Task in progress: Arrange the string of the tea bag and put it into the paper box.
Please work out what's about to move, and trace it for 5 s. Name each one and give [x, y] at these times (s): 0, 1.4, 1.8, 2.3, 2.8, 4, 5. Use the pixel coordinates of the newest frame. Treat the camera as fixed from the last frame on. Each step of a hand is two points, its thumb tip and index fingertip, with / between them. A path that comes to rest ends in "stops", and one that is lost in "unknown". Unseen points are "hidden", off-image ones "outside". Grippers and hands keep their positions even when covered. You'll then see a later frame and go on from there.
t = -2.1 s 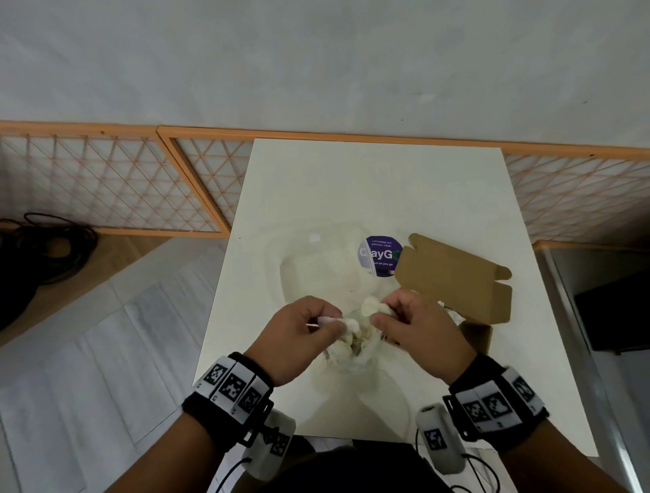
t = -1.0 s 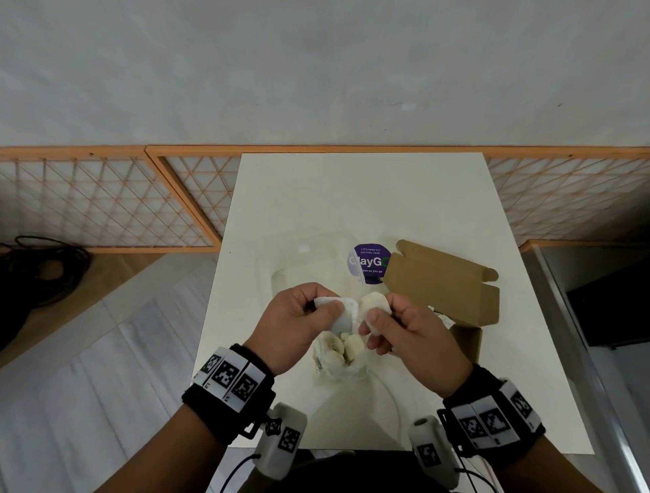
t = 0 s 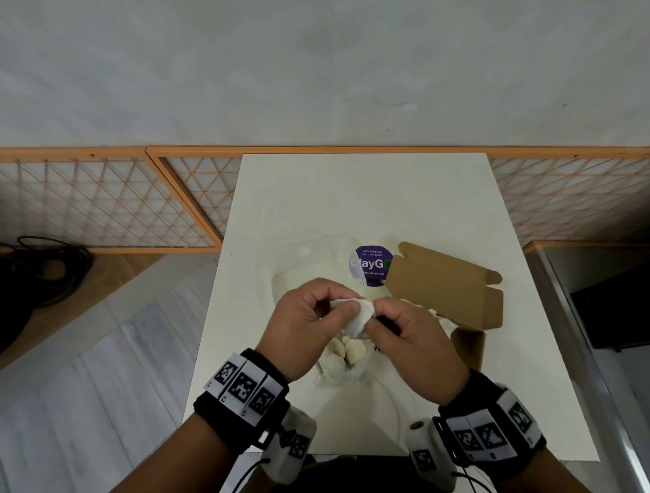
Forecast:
white tea bag: [355, 316] [315, 340] [357, 353] [374, 354] [369, 339] [389, 323] [390, 306]
left hand: [352, 304]/[357, 303] [314, 323]/[317, 321] [362, 335]/[366, 330] [381, 332]/[377, 325] [367, 324]/[369, 320] [384, 312]/[401, 311] [382, 317]/[388, 320]
right hand: [363, 317]/[356, 322] [363, 324]/[361, 327] [375, 330]/[365, 307] [389, 320]/[385, 297] [391, 324]/[386, 304] [411, 305]/[407, 291] [419, 283]/[406, 274]

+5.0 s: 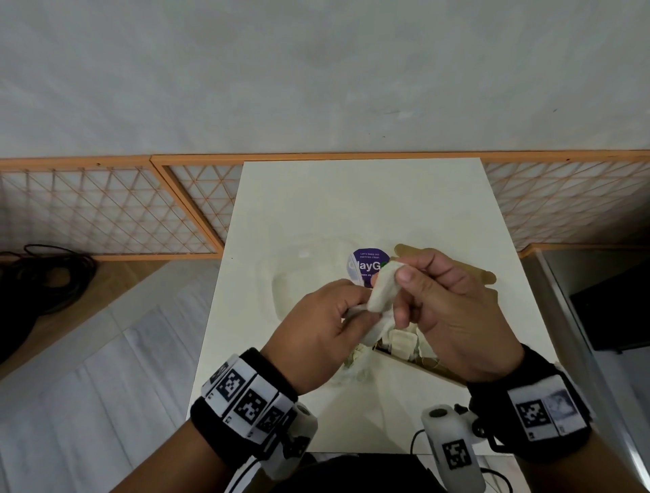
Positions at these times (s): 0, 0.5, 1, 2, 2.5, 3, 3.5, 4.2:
white tea bag: [381, 300] [376, 296] [375, 304] [428, 350] stops
left hand: [374, 311]/[380, 314] [377, 300]/[376, 296] [371, 293]/[370, 290] [341, 369]/[340, 354] [341, 372]/[337, 358] [341, 385]/[337, 367] [340, 383]/[334, 359] [377, 313]/[379, 295]
right hand: [407, 276]/[395, 269] [394, 278]/[394, 278] [380, 304]/[375, 300] [431, 353]/[441, 357] [397, 338]/[397, 338] [342, 346]/[346, 354] [367, 329]/[368, 338] [390, 287]/[385, 299]

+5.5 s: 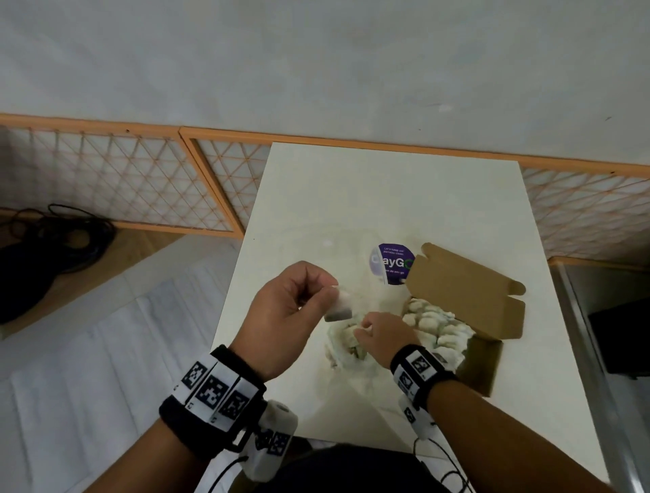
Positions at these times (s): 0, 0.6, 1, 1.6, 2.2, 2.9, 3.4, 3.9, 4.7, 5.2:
white tea bag: [338, 306] [326, 314] [343, 328] [351, 334] [357, 319] [356, 320] [369, 330] [378, 309] [364, 315] [357, 314]
left hand: [331, 292]/[333, 296] [323, 301]/[322, 304] [343, 312]/[344, 316] [357, 316]/[361, 319] [354, 304]/[358, 304] [352, 305]/[355, 305] [369, 311]/[372, 310] [379, 295]/[383, 293] [361, 299]/[383, 288] [353, 296]/[369, 296]
right hand: [357, 327]/[365, 327] [369, 315]/[370, 322] [378, 315]/[376, 322] [377, 303]/[362, 300] [395, 284]/[377, 276] [398, 288]/[393, 291] [404, 280]/[399, 284] [404, 280]/[397, 285] [377, 304]/[377, 299] [360, 315]/[364, 310]

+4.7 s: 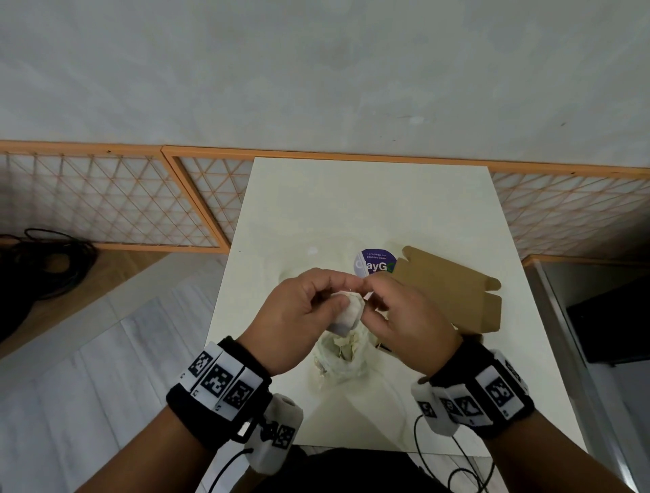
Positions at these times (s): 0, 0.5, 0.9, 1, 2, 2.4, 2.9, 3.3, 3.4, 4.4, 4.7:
white tea bag: [346, 313] [341, 313] [325, 310] [314, 306] [300, 325] [328, 338] [361, 321] [356, 320] [353, 320] [347, 312] [347, 309]
left hand: [343, 298]/[362, 286] [335, 296]/[349, 294] [320, 297]/[332, 293] [310, 295]/[315, 284] [297, 309]/[304, 302] [331, 317]/[336, 317] [360, 312]/[366, 308] [354, 301]/[358, 299] [350, 301]/[355, 298] [349, 295]/[350, 275] [348, 295]/[351, 293]
right hand: [359, 302]/[358, 298] [344, 315]/[348, 310] [346, 318]/[345, 320] [351, 324]/[348, 327] [353, 317]/[355, 323] [377, 286]/[373, 291] [397, 263]/[393, 268] [372, 278]/[378, 271] [371, 276]/[377, 268] [362, 299]/[354, 251] [362, 295]/[360, 246]

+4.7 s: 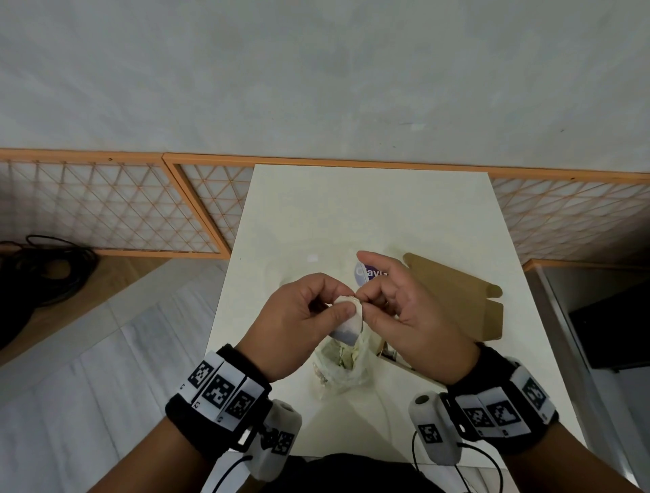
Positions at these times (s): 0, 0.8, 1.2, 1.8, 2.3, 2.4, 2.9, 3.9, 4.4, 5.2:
white tea bag: [347, 320] [359, 321] [462, 326] [434, 359] [431, 356] [431, 357] [438, 347] hidden hidden hidden
white tea bag: hidden hidden hidden hidden hidden hidden hidden [336, 355] [356, 347] [371, 312]
crumpled greenish-white tea bag: hidden hidden hidden hidden hidden hidden hidden [352, 340] [383, 294] [374, 312]
left hand: [349, 306]/[352, 305] [363, 313]/[355, 313] [346, 339]/[341, 331] [336, 375]/[333, 363] [340, 379]/[338, 371] [340, 379]/[337, 371] [349, 398]/[343, 379] [346, 369]/[338, 338] [355, 342]/[365, 328] [375, 306]/[380, 309]
right hand: [362, 306]/[360, 257] [363, 323]/[357, 322] [462, 324]/[464, 336] [437, 359]/[447, 371] [429, 361]/[439, 357] [431, 357]/[439, 352] [353, 360]/[349, 357] [368, 330]/[365, 335] [395, 288]/[394, 293] [373, 310]/[373, 307]

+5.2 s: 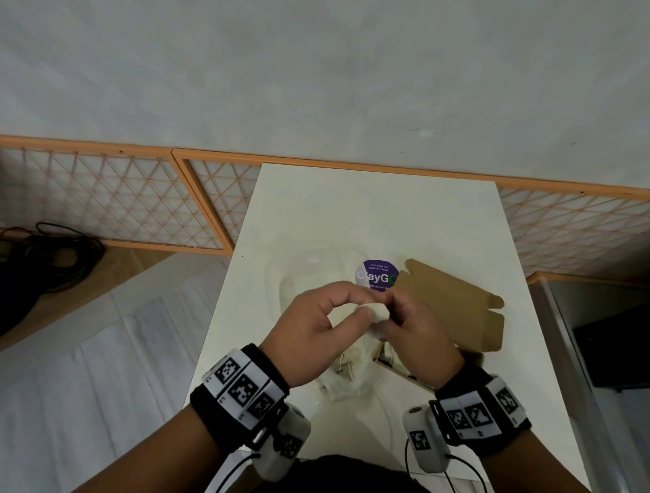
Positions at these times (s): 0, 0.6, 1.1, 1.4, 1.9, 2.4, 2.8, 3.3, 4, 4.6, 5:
white tea bag: [368, 316] [323, 280] [312, 310] [371, 318] [360, 302] [357, 303] [348, 300] [365, 303] [349, 301] [342, 308] [325, 291]
crumpled greenish-white tea bag: [371, 316] [365, 328] [403, 320] [395, 317] [422, 328] hidden hidden hidden [399, 292] [385, 297] [383, 297]
left hand: [372, 310]/[376, 313] [318, 269]/[319, 250] [302, 303]/[324, 306] [366, 308]/[370, 311] [349, 296]/[356, 304] [350, 298]/[357, 305] [361, 301]/[360, 298] [363, 294]/[372, 303] [348, 290]/[356, 296] [345, 297]/[359, 286] [324, 273]/[326, 258]
right hand: [370, 314]/[371, 311] [375, 326]/[366, 319] [409, 312]/[395, 301] [400, 308]/[388, 299] [416, 304]/[406, 323] [379, 286]/[372, 284] [375, 297]/[371, 309] [379, 283]/[368, 285] [366, 283]/[361, 284] [356, 289]/[350, 296] [390, 285]/[365, 267]

